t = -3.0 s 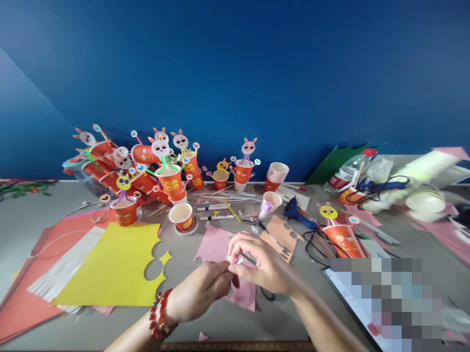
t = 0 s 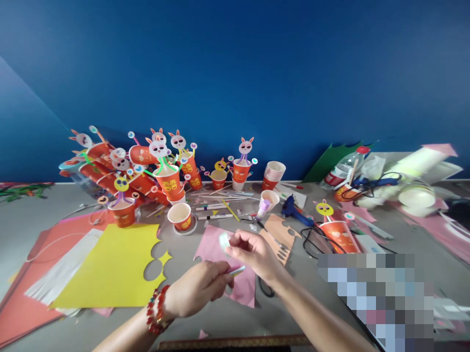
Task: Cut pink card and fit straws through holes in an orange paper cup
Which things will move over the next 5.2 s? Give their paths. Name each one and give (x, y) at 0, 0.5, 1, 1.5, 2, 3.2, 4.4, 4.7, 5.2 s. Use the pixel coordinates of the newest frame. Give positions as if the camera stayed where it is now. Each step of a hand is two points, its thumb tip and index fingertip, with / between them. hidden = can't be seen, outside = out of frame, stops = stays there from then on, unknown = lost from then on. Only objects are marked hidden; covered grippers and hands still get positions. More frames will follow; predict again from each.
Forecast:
bundle of yellow, pink and white straws: (232, 272) (231, 270) (227, 268) hidden hidden (210, 253) (222, 259) (223, 260) (220, 266)
small roll of clear tape: (225, 243) (224, 243) (222, 247) (220, 264) (223, 266) (241, 268) (232, 280) (235, 283) (236, 274)
left hand: (234, 272)/(231, 291) (232, 269)/(228, 288) (232, 263)/(229, 287) (222, 264)/(221, 273) (220, 261)/(220, 268) (212, 243)/(221, 260) (223, 260)/(225, 276) (224, 260)/(225, 271) (228, 261)/(226, 266)
right hand: (225, 249)/(232, 249) (225, 250)/(232, 252) (229, 259)/(229, 254) (227, 278)/(223, 261) (225, 287)/(224, 272) (248, 282)/(251, 279) (227, 260)/(229, 262) (229, 264)/(229, 263) (228, 259)/(228, 256)

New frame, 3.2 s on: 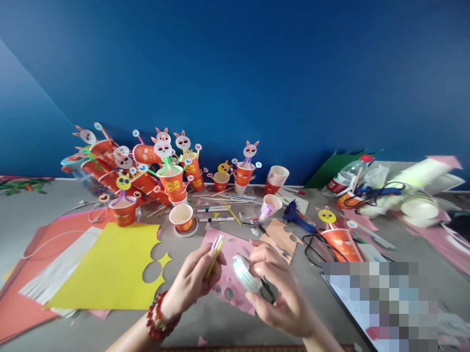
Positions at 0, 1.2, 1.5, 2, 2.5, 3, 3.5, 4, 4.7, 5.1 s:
bundle of yellow, pink and white straws: (213, 257) (226, 264) (226, 265) (223, 271) (210, 278) (209, 275) (221, 271) stops
small roll of clear tape: (246, 275) (235, 287) (238, 289) (239, 280) (231, 259) (230, 255) (235, 240) (238, 241) stops
black-handled scissors: (266, 287) (266, 287) (266, 287) (266, 287) (263, 273) (270, 272) (241, 301) (236, 292) (234, 284) (235, 278)
left hand: (215, 247)/(224, 265) (227, 266)/(228, 282) (228, 265)/(227, 276) (231, 266)/(228, 271) (221, 254)/(222, 260) (216, 249)/(218, 252) (215, 248)/(219, 243) (218, 251)/(221, 242) (216, 248)/(220, 240) (220, 251)/(221, 245)
right hand: (252, 289)/(257, 287) (231, 266)/(233, 267) (232, 270)/(232, 268) (231, 264)/(231, 261) (268, 279)/(271, 276) (276, 282)/(279, 283) (248, 322)/(242, 316) (237, 302)/(239, 304) (235, 297)/(236, 296) (236, 291)/(236, 292)

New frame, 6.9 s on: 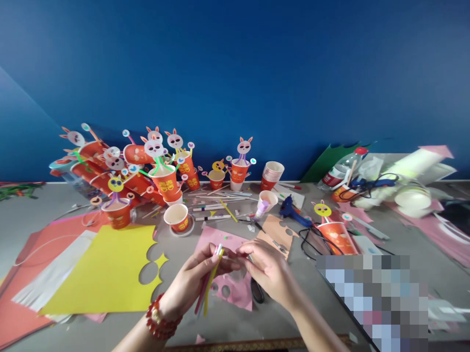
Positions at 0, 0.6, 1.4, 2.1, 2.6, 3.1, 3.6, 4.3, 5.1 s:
bundle of yellow, pink and white straws: (209, 278) (213, 277) (213, 279) (214, 275) (214, 274) (215, 275) (217, 281) (218, 287) (227, 271)
small roll of clear tape: (229, 262) (231, 263) (232, 264) (231, 260) (246, 241) (249, 232) stops
left hand: (219, 254)/(228, 254) (224, 254)/(230, 258) (223, 253)/(228, 258) (220, 255)/(225, 258) (219, 254)/(222, 257) (220, 254)/(220, 253) (219, 255)/(220, 258) (219, 259)/(230, 271) (235, 274)/(233, 280)
right hand: (243, 256)/(238, 256) (239, 259)/(239, 261) (240, 261)/(239, 264) (237, 256)/(239, 261) (248, 247)/(247, 236) (232, 253)/(230, 252) (226, 258)/(229, 261) (224, 261)/(228, 262) (228, 250)/(235, 255)

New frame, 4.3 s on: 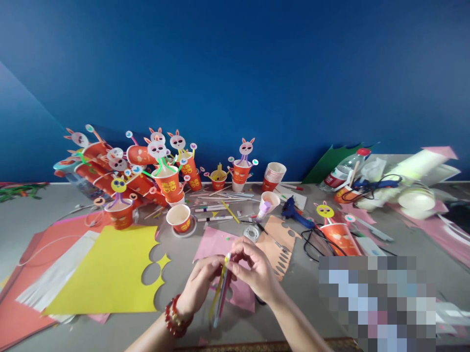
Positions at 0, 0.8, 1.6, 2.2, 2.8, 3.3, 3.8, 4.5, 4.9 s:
bundle of yellow, pink and white straws: (221, 288) (230, 273) (236, 257) (240, 245) (261, 266) (243, 264) (238, 270) (238, 268) (243, 268)
orange paper cup with holes: (179, 218) (179, 218) (179, 218) (179, 220) (224, 262) (227, 262) (226, 262) (221, 263) (221, 260)
left hand: (222, 260)/(233, 272) (238, 275)/(236, 281) (236, 283)/(233, 290) (184, 223)/(172, 210) (216, 276)/(222, 241) (223, 281)/(224, 240) (224, 278)/(224, 240) (219, 285)/(217, 239) (219, 283)/(215, 236)
right hand: (227, 262)/(231, 263) (231, 250)/(237, 256) (240, 238)/(242, 244) (250, 229)/(251, 230) (275, 268)/(277, 262) (247, 269)/(243, 263) (242, 273)/(236, 267) (238, 266)/(233, 273) (241, 269)/(229, 268)

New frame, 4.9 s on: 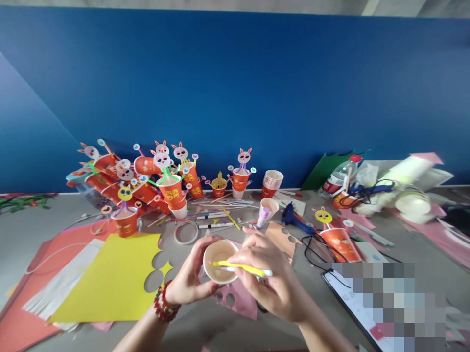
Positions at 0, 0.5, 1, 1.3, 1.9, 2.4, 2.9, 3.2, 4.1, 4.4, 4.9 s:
bundle of yellow, pink and white straws: (242, 267) (249, 261) (247, 263) (244, 261) (247, 262) (248, 274) (251, 271) (245, 269) (240, 263) (234, 262) (233, 261)
left hand: (220, 285)/(216, 240) (222, 288)/(221, 242) (222, 287)/(218, 241) (221, 285)/(215, 241) (221, 282)/(216, 241) (223, 281)/(218, 240) (227, 283)/(224, 240) (228, 279)/(226, 240) (228, 289)/(223, 244) stops
right hand: (240, 268)/(229, 267) (252, 258)/(244, 260) (247, 261)/(242, 265) (246, 258)/(242, 264) (242, 260)/(237, 264) (241, 272)/(231, 277) (230, 262)/(224, 267) (226, 261)/(223, 267) (244, 260)/(239, 265) (245, 261)/(234, 261) (239, 258)/(230, 257)

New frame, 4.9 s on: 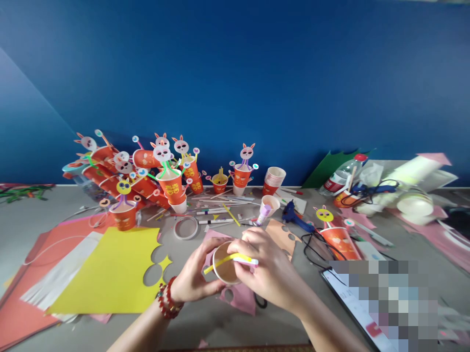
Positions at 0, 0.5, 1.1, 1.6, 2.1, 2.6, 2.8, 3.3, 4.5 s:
bundle of yellow, pink and white straws: (234, 258) (229, 261) (234, 254) (225, 258) (223, 259) (222, 257) (223, 255) (221, 258) (224, 259)
orange paper cup with holes: (228, 263) (227, 263) (227, 266) (227, 274) (231, 275) (228, 275) (226, 274) (228, 274) (231, 275)
left hand: (228, 286)/(223, 241) (229, 286)/(225, 242) (228, 283)/(229, 249) (227, 263)/(228, 257) (227, 263)/(229, 261) (229, 265)/(228, 260) (230, 267)/(232, 262) (230, 268)/(232, 266) (224, 268)/(230, 264)
right hand: (240, 256)/(230, 255) (238, 259)/(230, 258) (237, 261)/(233, 258) (232, 267)/(230, 265) (247, 273)/(237, 266) (239, 271)/(235, 272) (240, 270)/(234, 270) (238, 269)/(233, 268) (243, 265)/(239, 265)

